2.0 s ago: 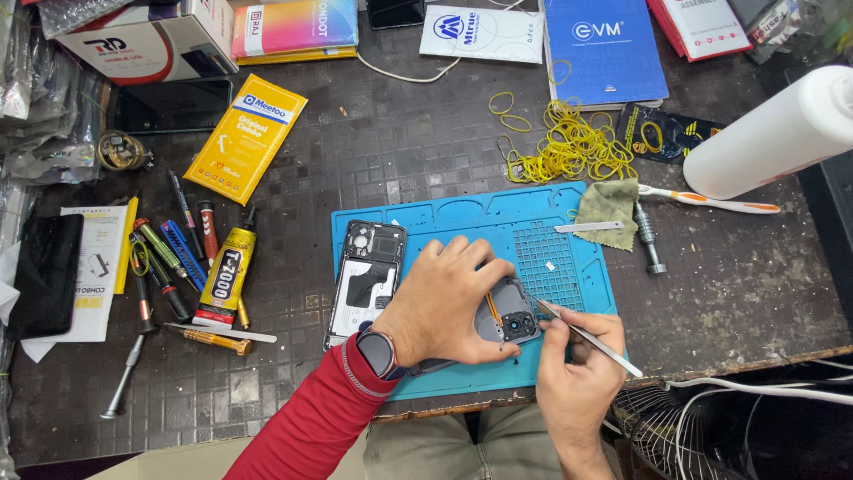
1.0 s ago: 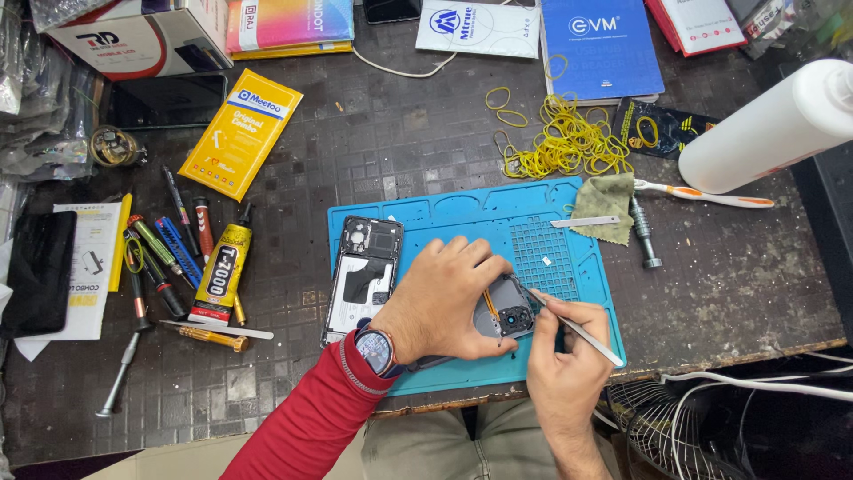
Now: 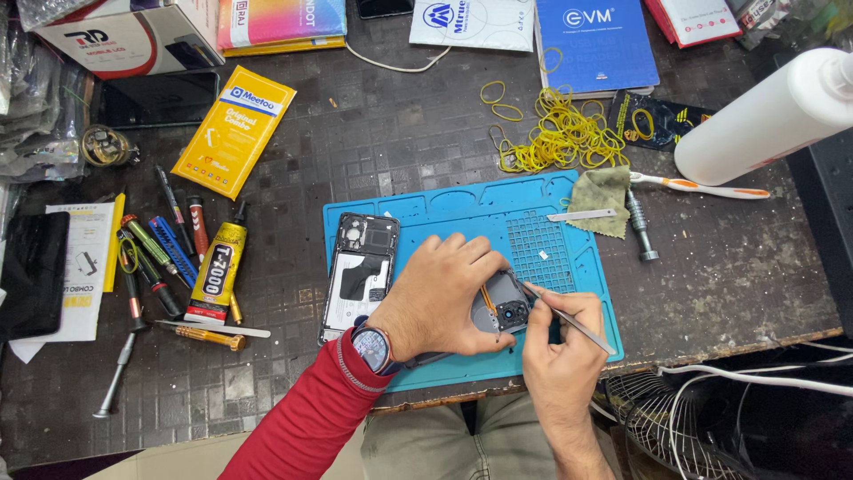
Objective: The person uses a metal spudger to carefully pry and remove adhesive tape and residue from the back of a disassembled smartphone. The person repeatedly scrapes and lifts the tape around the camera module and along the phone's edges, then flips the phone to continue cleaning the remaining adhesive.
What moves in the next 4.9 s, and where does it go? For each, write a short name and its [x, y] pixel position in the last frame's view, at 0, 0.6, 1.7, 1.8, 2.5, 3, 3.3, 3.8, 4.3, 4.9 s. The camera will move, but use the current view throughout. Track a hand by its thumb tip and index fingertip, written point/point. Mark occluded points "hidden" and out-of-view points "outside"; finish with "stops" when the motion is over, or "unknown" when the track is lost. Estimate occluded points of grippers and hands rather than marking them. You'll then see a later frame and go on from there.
grey phone back cover: [484, 313] [485, 314] [478, 310] [478, 310] [471, 313] [471, 288] [482, 277] [548, 200] [569, 225] [561, 235]
metal tweezers (spudger tool): [570, 320] [612, 309] [494, 251] [501, 245] [554, 223] [532, 249] [543, 248] [681, 194] [684, 213] [687, 237]
left hand: [508, 344]/[496, 275] [508, 342]/[495, 263] [508, 341]/[487, 258] [512, 338]/[489, 258] [514, 310]/[488, 255] [496, 249]/[473, 230] [463, 224]/[469, 219] [451, 211]/[468, 212] [468, 236]/[488, 242] [474, 258]/[473, 276]
right hand: [541, 302]/[549, 297] [594, 298]/[588, 292] [506, 270]/[523, 273] [507, 268]/[522, 266] [536, 229]/[544, 240] [513, 280]/[504, 261] [519, 274]/[527, 235] [626, 197]/[647, 184] [635, 235]/[616, 191] [627, 245]/[614, 228]

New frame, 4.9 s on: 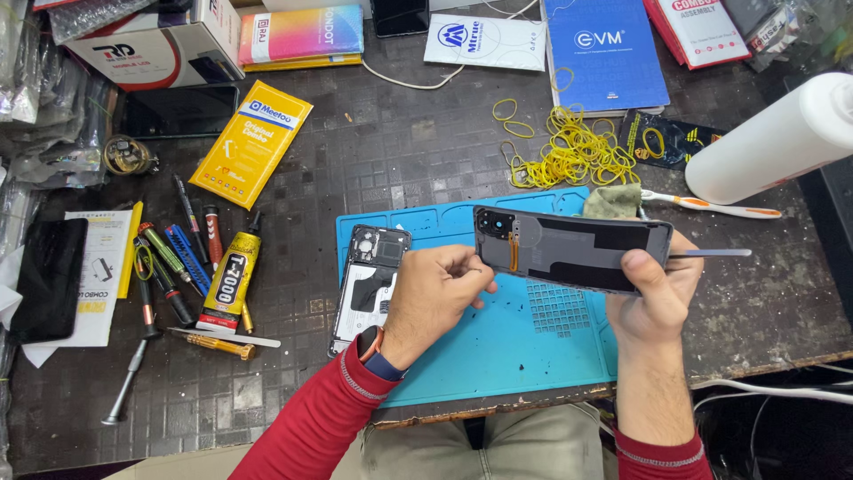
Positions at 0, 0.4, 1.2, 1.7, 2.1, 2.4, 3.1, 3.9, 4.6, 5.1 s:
grey phone back cover: [570, 249] [560, 249] [587, 228] [570, 248] [555, 246] [551, 232] [566, 219] [586, 221] [550, 237] [524, 245]
metal tweezers (spudger tool): [696, 253] [681, 261] [715, 260] [700, 271] [678, 262] [663, 253] [672, 237] [711, 238] [686, 250] [632, 269]
left hand: [484, 269]/[483, 287] [481, 268]/[476, 285] [476, 242]/[477, 241] [475, 259]/[473, 254] [474, 263]/[465, 260] [469, 253]/[460, 250] [460, 236]/[447, 237] [469, 229]/[474, 237] [454, 219]/[456, 225] [454, 222]/[456, 215]
right hand: [636, 261]/[623, 243] [620, 251]/[610, 234] [652, 236]/[643, 227] [635, 256]/[622, 240] [612, 249]/[605, 239] [605, 230]/[598, 217] [623, 217]/[612, 209] [653, 224]/[637, 215] [652, 251]/[610, 263] [585, 275]/[598, 269]

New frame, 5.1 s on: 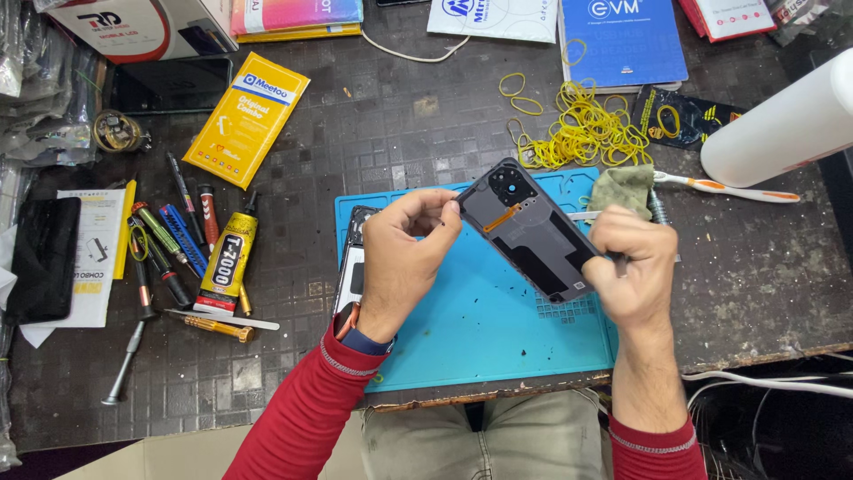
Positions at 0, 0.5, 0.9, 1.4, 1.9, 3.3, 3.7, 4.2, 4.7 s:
grey phone back cover: [530, 232] [526, 285] [527, 285] [528, 303] [527, 306] [511, 290] [514, 286] stops
metal tweezers (spudger tool): [645, 258] [597, 274] [563, 286] [560, 294] [563, 299] [554, 265] [555, 261] stops
left hand: [457, 208]/[459, 201] [466, 234]/[469, 223] [466, 240]/[464, 230] [486, 254]/[490, 238] [488, 252]/[491, 239] [453, 223]/[454, 222] [460, 222]/[458, 213] [456, 238]/[453, 232] [456, 244]/[451, 239]
right hand: [594, 263]/[608, 258] [544, 298]/[565, 290] [539, 285]/[547, 282] [539, 302]/[547, 298] [542, 310]/[533, 303] [537, 278]/[539, 271] [539, 275]/[539, 266] [542, 269]/[542, 259] [540, 267]/[542, 259]

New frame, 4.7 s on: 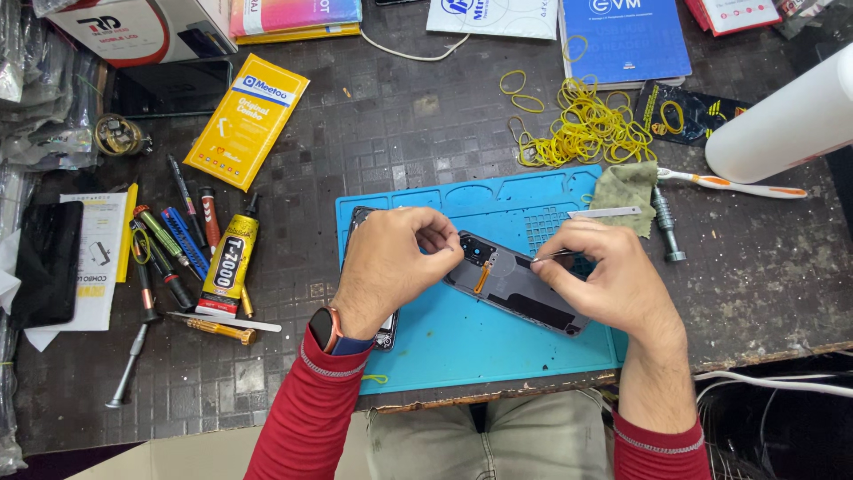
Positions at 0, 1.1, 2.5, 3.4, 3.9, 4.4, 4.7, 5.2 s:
left hand: [455, 245]/[450, 240] [459, 245]/[447, 247] [458, 250]/[449, 246] [457, 242]/[446, 239] [428, 205]/[421, 204] [425, 206]/[421, 214] [463, 231]/[461, 221] [460, 247]/[455, 244]

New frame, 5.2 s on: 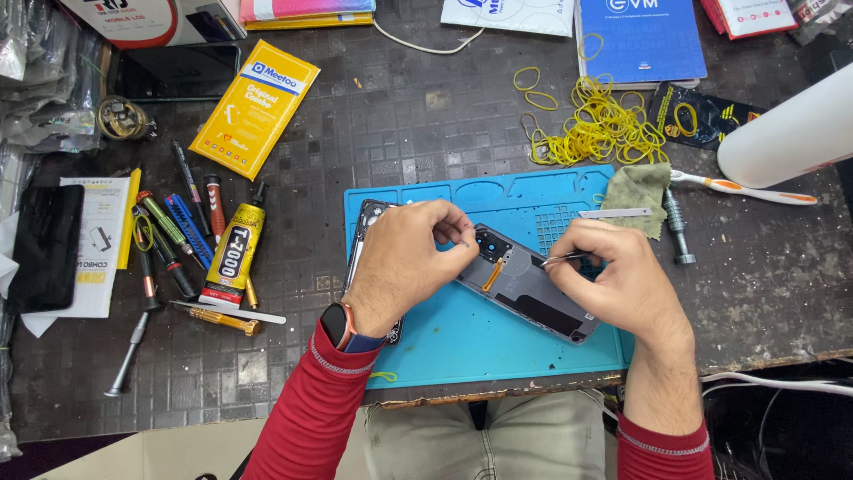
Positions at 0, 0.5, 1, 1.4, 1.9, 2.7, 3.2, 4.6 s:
grey phone back cover: [525, 283] [523, 293] [524, 293] [527, 262] [497, 262] [462, 316] stops
metal tweezers (spudger tool): [562, 259] [556, 268] [558, 263] [585, 244] [575, 233] [547, 267] [530, 267] [533, 247]
left hand: [470, 241]/[465, 238] [471, 253]/[460, 246] [464, 238]/[459, 239] [463, 193]/[461, 197] [484, 221]/[482, 231] [507, 273]/[492, 275] [502, 272]/[474, 279] [503, 269]/[469, 277]
right hand: [554, 267]/[557, 261] [547, 279]/[548, 272] [552, 274]/[549, 268] [563, 244]/[572, 246] [556, 245]/[558, 231] [537, 280]/[532, 264] [522, 278]/[532, 266] [528, 271]/[527, 255]

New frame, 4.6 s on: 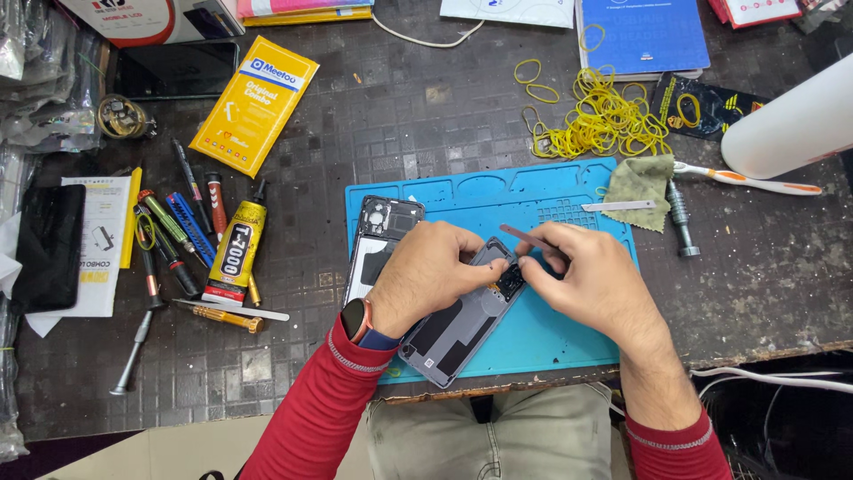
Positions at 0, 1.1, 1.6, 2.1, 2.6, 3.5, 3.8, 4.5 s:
metal tweezers (spudger tool): [533, 241] [535, 258] [551, 241] [591, 206] [580, 215] [607, 203] [610, 286] [596, 333]
left hand: [503, 264]/[469, 272] [511, 273]/[484, 274] [512, 273]/[480, 278] [504, 263]/[506, 231] [448, 217]/[439, 236] [515, 320]/[513, 247] [516, 331]/[512, 257] [504, 332]/[521, 274]
right hand: [528, 265]/[527, 249] [529, 271]/[537, 258] [542, 258]/[545, 245] [584, 214]/[574, 207] [575, 218]/[563, 210] [584, 211]/[593, 196] [589, 278]/[598, 270] [576, 317]/[583, 309]

